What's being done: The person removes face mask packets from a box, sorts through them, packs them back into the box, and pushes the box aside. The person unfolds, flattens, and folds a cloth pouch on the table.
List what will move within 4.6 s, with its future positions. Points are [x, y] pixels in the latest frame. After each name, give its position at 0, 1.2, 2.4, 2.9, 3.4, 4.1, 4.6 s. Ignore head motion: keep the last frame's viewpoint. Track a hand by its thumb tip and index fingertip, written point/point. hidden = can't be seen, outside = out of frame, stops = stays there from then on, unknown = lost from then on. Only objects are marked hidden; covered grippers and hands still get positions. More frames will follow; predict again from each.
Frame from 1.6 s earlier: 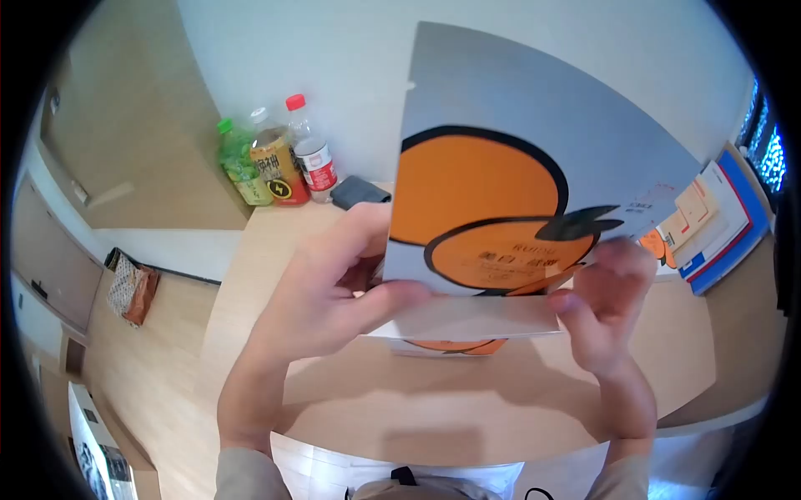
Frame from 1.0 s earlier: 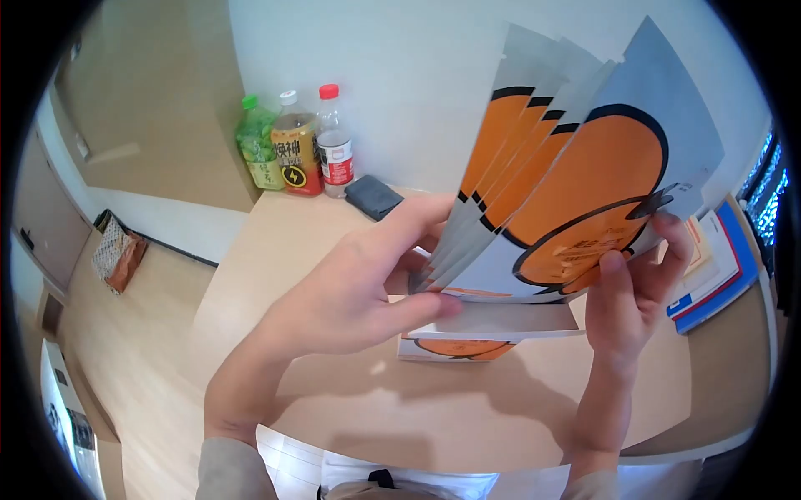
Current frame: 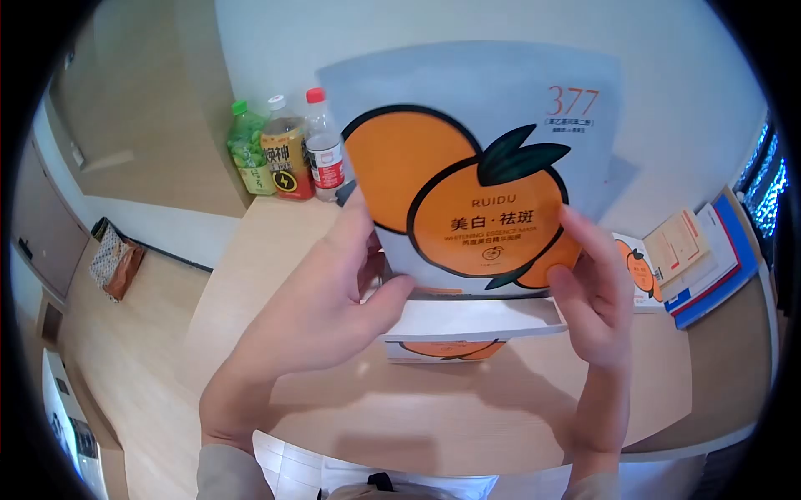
white face mask box with orange print: [457, 327] [457, 314] [460, 314] [466, 313] stops
stack of face mask packets: [473, 181] [477, 269] [457, 270] hidden hidden hidden hidden
left hand: [399, 284]/[410, 194] [435, 316]/[435, 274] [358, 298]/[396, 212] [424, 266]/[437, 236] [406, 289]/[436, 277] [440, 251]/[443, 248] [436, 249]/[432, 245]
right hand: [560, 276]/[554, 221] [533, 298]/[530, 265] [532, 320]/[531, 291] [533, 296]/[529, 253] [542, 274]/[530, 251] [538, 246]/[523, 260] [535, 256]/[518, 258]

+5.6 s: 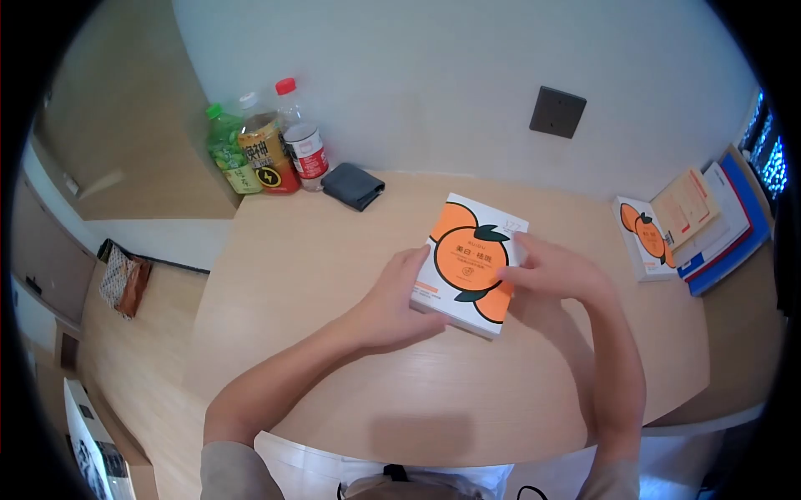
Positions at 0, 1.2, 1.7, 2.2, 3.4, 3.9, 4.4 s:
white face mask box with orange print: [468, 264] [468, 211] [468, 211] [469, 210] [475, 285] [451, 293] [478, 286]
left hand: [437, 310]/[421, 249] [393, 219]/[394, 211] [398, 224]/[399, 215] [434, 225]/[428, 224] [467, 300]/[468, 245] [466, 366]/[483, 273] [448, 290]/[475, 240]
right hand: [503, 271]/[520, 248] [551, 210]/[548, 209] [540, 222]/[539, 221] [498, 226]/[493, 220] [506, 300]/[510, 247] [528, 312]/[519, 280] [501, 368]/[507, 337]

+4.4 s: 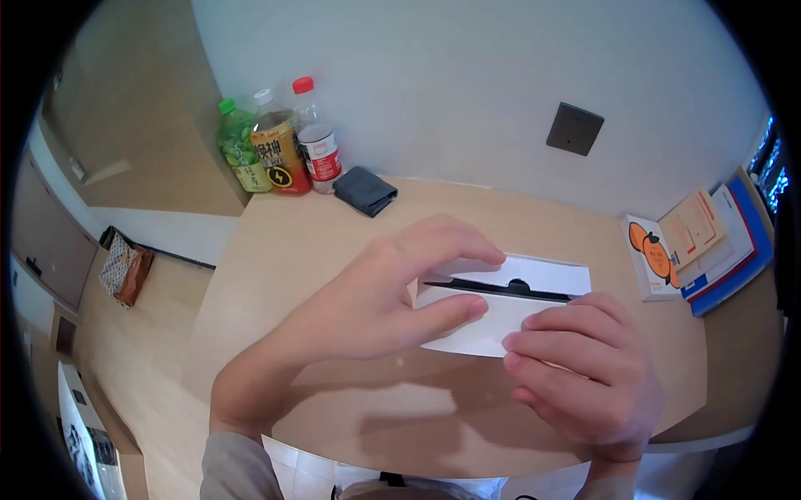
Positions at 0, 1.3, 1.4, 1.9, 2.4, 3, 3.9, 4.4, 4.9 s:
white face mask box with orange print: [498, 306] [493, 279] [493, 279] [489, 282] [500, 283] [510, 198] [561, 268] [591, 214] [597, 274]
stack of face mask packets: hidden [500, 252] [500, 246] [497, 245] [501, 278] [486, 288] [471, 298] [487, 295] [462, 298]
left hand: [466, 308]/[497, 260] [428, 228]/[448, 193] [427, 219]/[444, 192] [420, 206]/[429, 175] [418, 317]/[443, 284] [416, 220]/[408, 160] [454, 310]/[461, 261] [455, 307]/[464, 263] [414, 270]/[418, 254]
right hand: [515, 387]/[524, 358] [578, 278]/[588, 260] [574, 271]/[584, 254] [606, 250]/[587, 233] [549, 327]/[531, 309] [552, 227]/[550, 195] [615, 244]/[601, 222] [639, 223]/[637, 217] [590, 247]/[595, 234]

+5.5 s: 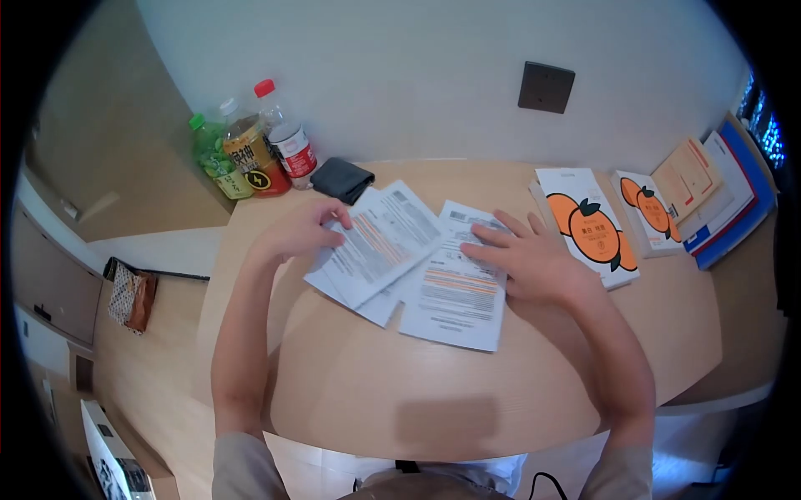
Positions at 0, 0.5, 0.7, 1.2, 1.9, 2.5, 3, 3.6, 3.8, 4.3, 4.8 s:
stack of face mask packets: [407, 262] [395, 262] [409, 276] [417, 256] [401, 277] [435, 275] [433, 273] [421, 261] [418, 266] stops
face mask packet with orange print: [461, 278] [459, 188] [404, 228] [404, 280] [457, 270] [439, 301] [439, 301] [439, 301] [439, 301] hidden hidden
face mask packet with orange print: hidden hidden hidden hidden hidden hidden [503, 258] [507, 171] [442, 246] [482, 217] [508, 189]
left hand: [344, 246]/[348, 233] [335, 254]/[339, 239] [370, 236]/[375, 222] [382, 225]/[382, 219] [361, 221]/[355, 216] [401, 308]/[413, 253] [401, 338]/[427, 256] [405, 319]/[418, 244] [396, 304]/[411, 254] [386, 284]/[400, 261] [319, 191]/[316, 191]
right hand: [507, 279]/[471, 246] [504, 210]/[499, 212] [482, 239]/[483, 235] [474, 266]/[472, 263] [507, 292]/[508, 305] [510, 279]/[517, 242] [508, 241]/[508, 235] [566, 179]/[566, 174] [489, 255]/[486, 249] [495, 235]/[503, 235] [565, 178]/[558, 164]

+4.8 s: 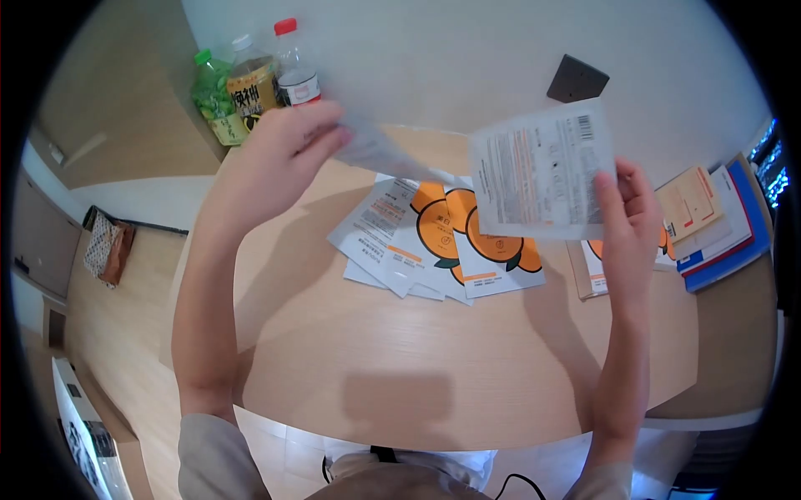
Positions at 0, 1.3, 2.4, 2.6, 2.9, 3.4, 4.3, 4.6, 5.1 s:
stack of face mask packets: [432, 240] [436, 231] [464, 243] [471, 244] [477, 242] [496, 210] [478, 215] [475, 212] [481, 213]
face mask packet with orange print: [542, 172] [491, 234] hidden hidden hidden hidden hidden hidden hidden
face mask packet with orange print: hidden hidden [424, 268] [432, 272] [375, 219] [424, 277] [471, 228] [449, 216] hidden
left hand: [337, 139]/[333, 139] [390, 221]/[382, 179] [417, 234]/[421, 188] [423, 251]/[436, 191] [365, 173]/[388, 149] [390, 241]/[411, 231] [407, 199]/[412, 174] [420, 210]/[425, 182] [427, 213]/[433, 186]
right hand: [602, 173]/[596, 159] [499, 278]/[513, 221] [496, 235]/[514, 205] [498, 233]/[518, 207] [507, 221]/[532, 199] [506, 284]/[506, 223] [510, 235]/[518, 205] [478, 262]/[497, 211] [464, 268]/[477, 236]

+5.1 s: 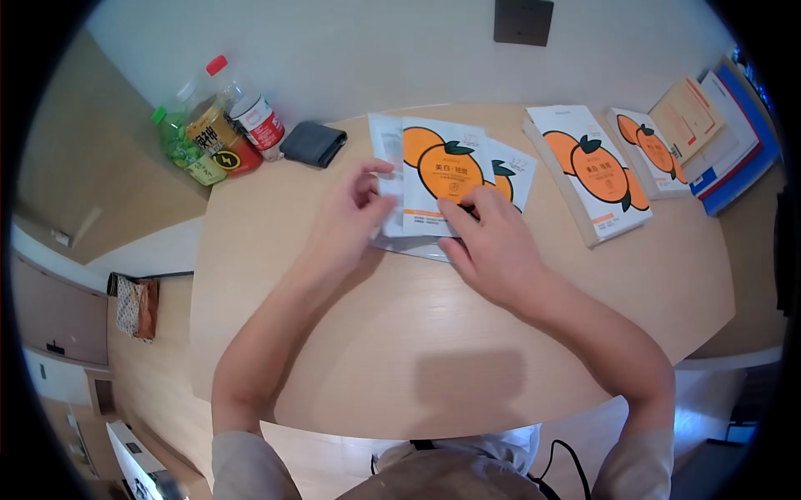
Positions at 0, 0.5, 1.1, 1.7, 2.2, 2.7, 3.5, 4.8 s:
stack of face mask packets: [448, 182] [430, 199] [442, 200] [450, 225] [443, 221] [432, 209] [318, 141] [342, 181]
face mask packet with orange print: hidden hidden hidden hidden hidden hidden [446, 192] [470, 213]
left hand: [393, 198]/[393, 168] [432, 268]/[446, 214] [420, 232]/[412, 190] [447, 258]/[440, 204] [441, 248]/[410, 173] [405, 194]/[389, 159] [290, 141]/[287, 128] [313, 162]/[317, 157]
right hand: [446, 243]/[451, 207] [502, 173]/[502, 156] [504, 173]/[519, 143] [497, 166]/[509, 131] [482, 180]/[480, 158] [482, 175]/[469, 149] [494, 168]/[495, 155] [466, 263]/[461, 230]

